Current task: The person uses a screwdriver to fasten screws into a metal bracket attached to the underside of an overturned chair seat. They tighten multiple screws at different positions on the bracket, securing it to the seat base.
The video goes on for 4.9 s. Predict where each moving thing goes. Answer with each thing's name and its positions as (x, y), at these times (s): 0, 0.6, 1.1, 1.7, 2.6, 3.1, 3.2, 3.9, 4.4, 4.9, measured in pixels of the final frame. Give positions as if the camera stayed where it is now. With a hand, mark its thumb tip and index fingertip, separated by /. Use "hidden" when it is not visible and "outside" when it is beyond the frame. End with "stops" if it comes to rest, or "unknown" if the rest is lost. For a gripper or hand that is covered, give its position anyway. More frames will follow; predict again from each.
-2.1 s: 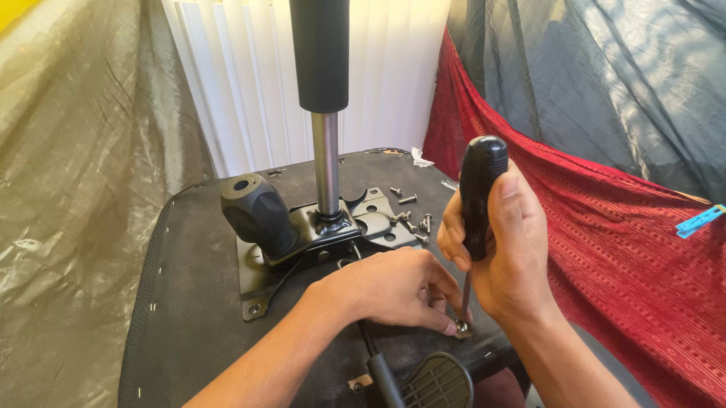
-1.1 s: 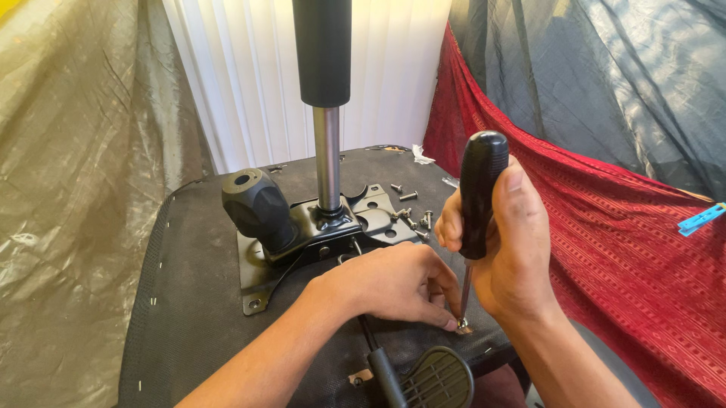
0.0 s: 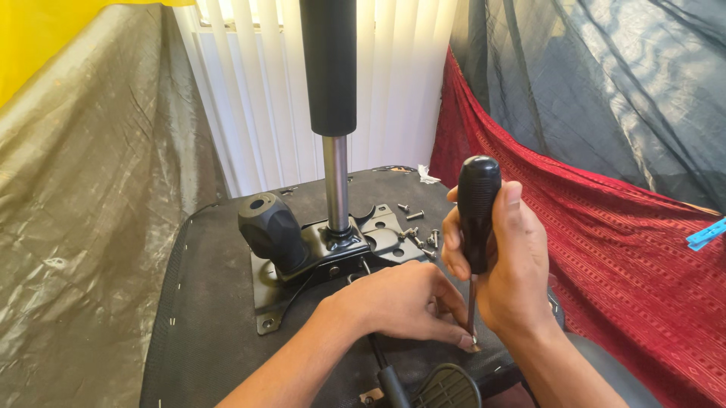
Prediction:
right hand: (521, 188)/(458, 197) (526, 193)/(470, 190) (506, 195)/(477, 193) (538, 191)/(461, 203) (528, 197)/(463, 198) (537, 186)/(456, 201) (543, 186)/(453, 197) (516, 197)/(454, 199) (531, 194)/(467, 211) (534, 195)/(461, 206)

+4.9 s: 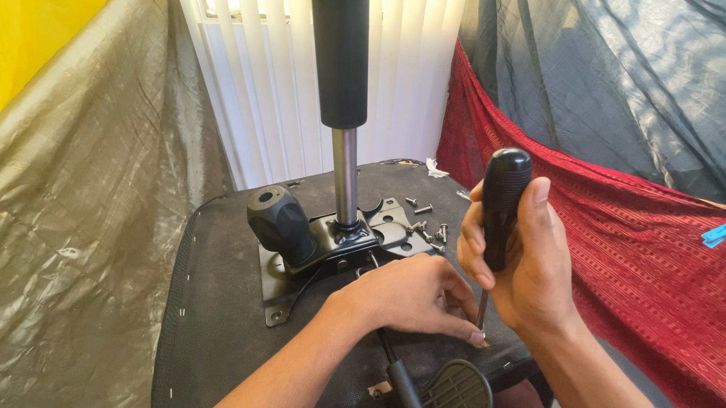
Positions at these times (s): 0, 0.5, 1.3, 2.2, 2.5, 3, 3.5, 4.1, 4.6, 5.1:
black-handled screwdriver: (496, 243) (491, 244) (490, 240) (488, 239) (492, 236) (501, 237) (501, 237) (500, 234) (500, 232) (510, 224)
left hand: (478, 346)/(468, 331) (475, 347)/(469, 336) (478, 340)/(470, 336) (460, 339)/(469, 325) (451, 329)/(471, 320) (454, 330)/(469, 324) (458, 326)/(456, 318) (454, 320)/(454, 315) (469, 350)/(472, 332) (481, 338)/(476, 324)
right hand: (553, 187)/(475, 198) (552, 186)/(472, 198) (542, 184)/(466, 193) (540, 184)/(465, 190) (531, 183)/(481, 191) (554, 175)/(485, 188) (552, 176)/(486, 191) (562, 177)/(480, 183) (569, 169)/(478, 188) (578, 160)/(475, 182)

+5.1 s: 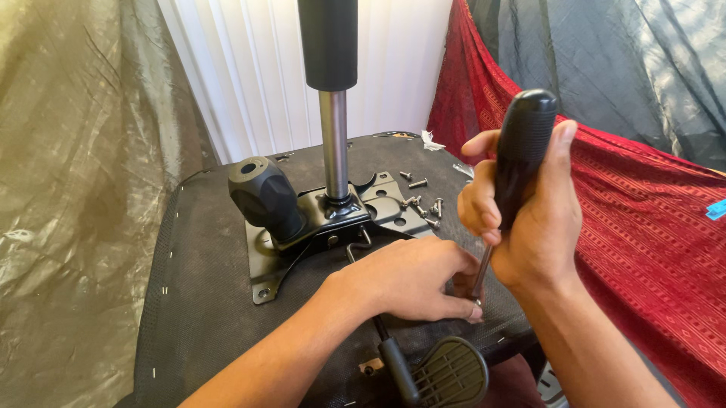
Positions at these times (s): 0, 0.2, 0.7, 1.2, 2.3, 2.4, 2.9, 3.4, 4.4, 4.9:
black-handled screwdriver: (508, 198) (548, 161) (541, 184) (536, 185) (573, 180) (580, 179) (600, 181) (613, 184) (610, 187) (601, 187)
small metal screw: (476, 304) (468, 263) hidden hidden hidden hidden hidden hidden hidden hidden
left hand: (474, 316)/(468, 302) (464, 271)/(469, 261) (422, 192)/(424, 190) (429, 182)/(429, 177) (541, 357)/(495, 252) (537, 351)/(492, 251) (532, 347)/(498, 257) (530, 345)/(503, 255) (528, 341)/(503, 256) (554, 251)/(547, 254)
right hand: (585, 126)/(472, 154) (639, 103)/(520, 137) (593, 113)/(511, 146) (577, 113)/(504, 150) (586, 131)/(560, 139) (599, 130)/(566, 136) (647, 136)/(596, 138) (670, 139)/(609, 145) (679, 145)/(601, 166) (677, 147)/(586, 168)

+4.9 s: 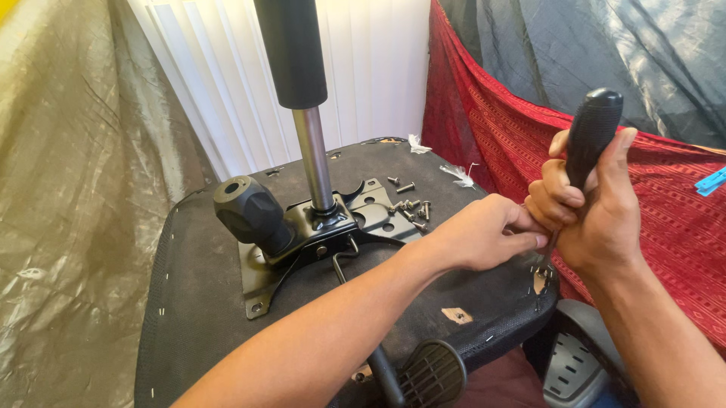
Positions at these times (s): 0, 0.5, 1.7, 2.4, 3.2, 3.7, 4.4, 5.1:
black-handled screwdriver: (575, 178) (581, 178) (573, 177) (574, 178) (565, 177) stops
left hand: (540, 244)/(536, 248) (547, 248)/(547, 241) (548, 249)/(542, 253) (550, 256)/(544, 251) (544, 259)/(536, 248) (478, 241)/(463, 238) (481, 247)/(463, 242) (480, 247)/(464, 242)
right hand: (642, 133)/(560, 160) (654, 133)/(569, 164) (632, 137)/(559, 160) (637, 132)/(553, 180) (621, 143)/(552, 155) (622, 141)/(551, 154) (605, 151)/(545, 165) (619, 139)/(539, 174)

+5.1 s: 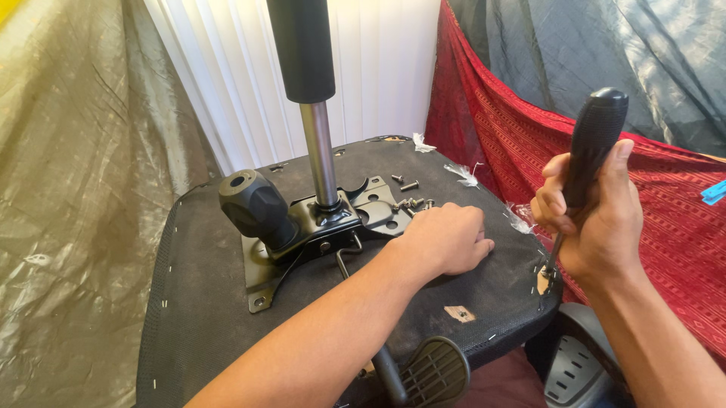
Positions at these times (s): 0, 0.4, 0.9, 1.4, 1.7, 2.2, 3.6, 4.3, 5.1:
black-handled screwdriver: (577, 180) (574, 180) (582, 178) (582, 177) (578, 177) (585, 177) (600, 180) stops
right hand: (637, 141)/(552, 175) (634, 148)/(561, 170) (633, 149)/(564, 168) (634, 145)/(565, 169) (627, 146)/(561, 165) (646, 146)/(554, 169) (662, 143)/(584, 187) (684, 147)/(593, 189) (680, 150)/(589, 191)

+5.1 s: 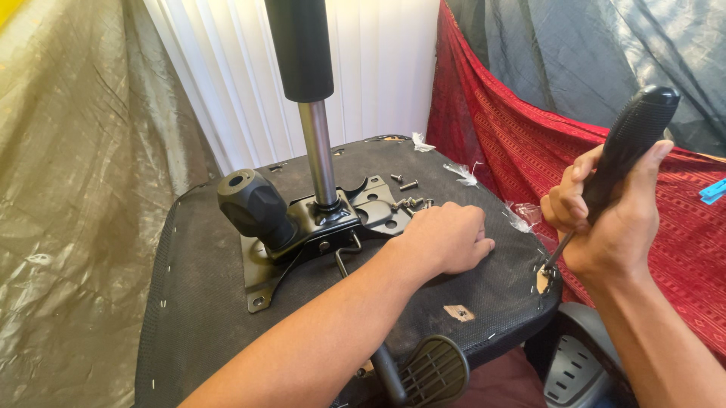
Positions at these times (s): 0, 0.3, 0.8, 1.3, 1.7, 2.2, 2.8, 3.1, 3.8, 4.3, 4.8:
black-handled screwdriver: (604, 179) (596, 178) (588, 177) stops
right hand: (681, 148)/(589, 190) (669, 147)/(585, 181) (651, 149)/(577, 170) (653, 147)/(577, 174) (643, 148)/(577, 171) (659, 144)/(584, 177) (654, 142)/(580, 170) (646, 144)/(577, 150) (650, 143)/(568, 173) (654, 145)/(568, 183) (656, 145)/(567, 181)

